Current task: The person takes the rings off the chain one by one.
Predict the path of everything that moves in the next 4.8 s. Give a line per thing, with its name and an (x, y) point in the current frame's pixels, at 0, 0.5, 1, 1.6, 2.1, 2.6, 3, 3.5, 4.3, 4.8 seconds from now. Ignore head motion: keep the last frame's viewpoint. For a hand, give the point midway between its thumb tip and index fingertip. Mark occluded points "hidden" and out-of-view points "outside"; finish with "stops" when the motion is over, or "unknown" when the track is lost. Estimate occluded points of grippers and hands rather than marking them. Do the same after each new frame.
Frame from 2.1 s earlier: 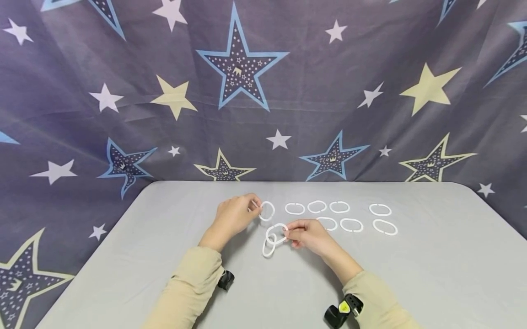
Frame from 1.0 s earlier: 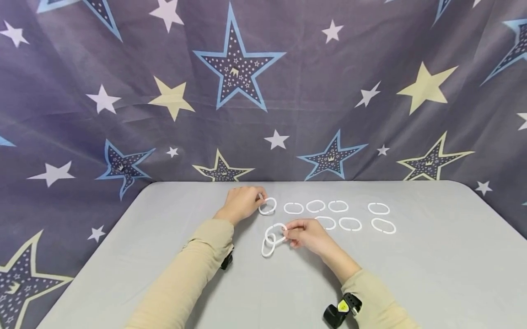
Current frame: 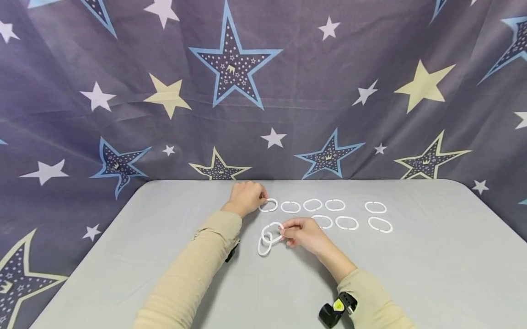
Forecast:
white plastic oval ring: (265, 244) (265, 244) (265, 244) (265, 243) (265, 243) (265, 242) (264, 243) (262, 239) (263, 235) (263, 233)
left hand: (262, 200) (261, 201) (259, 203) (256, 225) (258, 232) (258, 236) (257, 236) (255, 231) (256, 228) (255, 226)

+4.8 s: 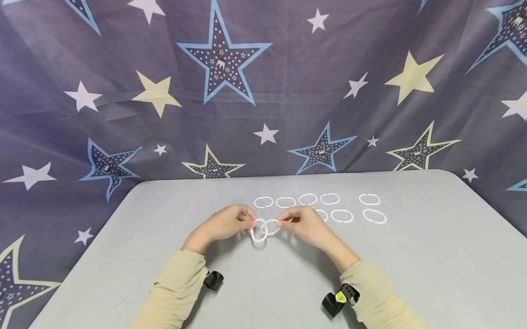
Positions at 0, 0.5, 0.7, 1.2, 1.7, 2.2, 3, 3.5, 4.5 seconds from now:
white plastic oval ring: (271, 228) (271, 229) (272, 227) (273, 224) (281, 214) (289, 213) (294, 215) (293, 217) (289, 218)
left hand: (251, 223) (250, 221) (249, 221) (247, 218) (246, 216) stops
right hand: (273, 223) (272, 223) (272, 223) (275, 218) (284, 211) (293, 211) (298, 213) (297, 216) (294, 216)

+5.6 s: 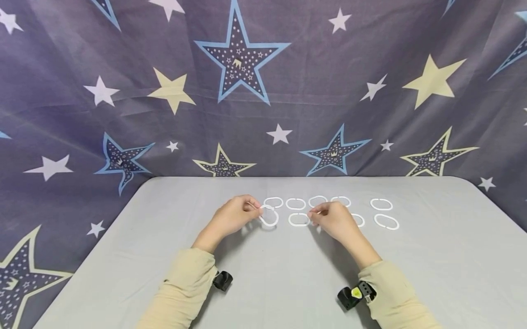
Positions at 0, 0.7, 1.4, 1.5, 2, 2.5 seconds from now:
left hand: (257, 210) (262, 207) (262, 215) (262, 215) (260, 218) (260, 220)

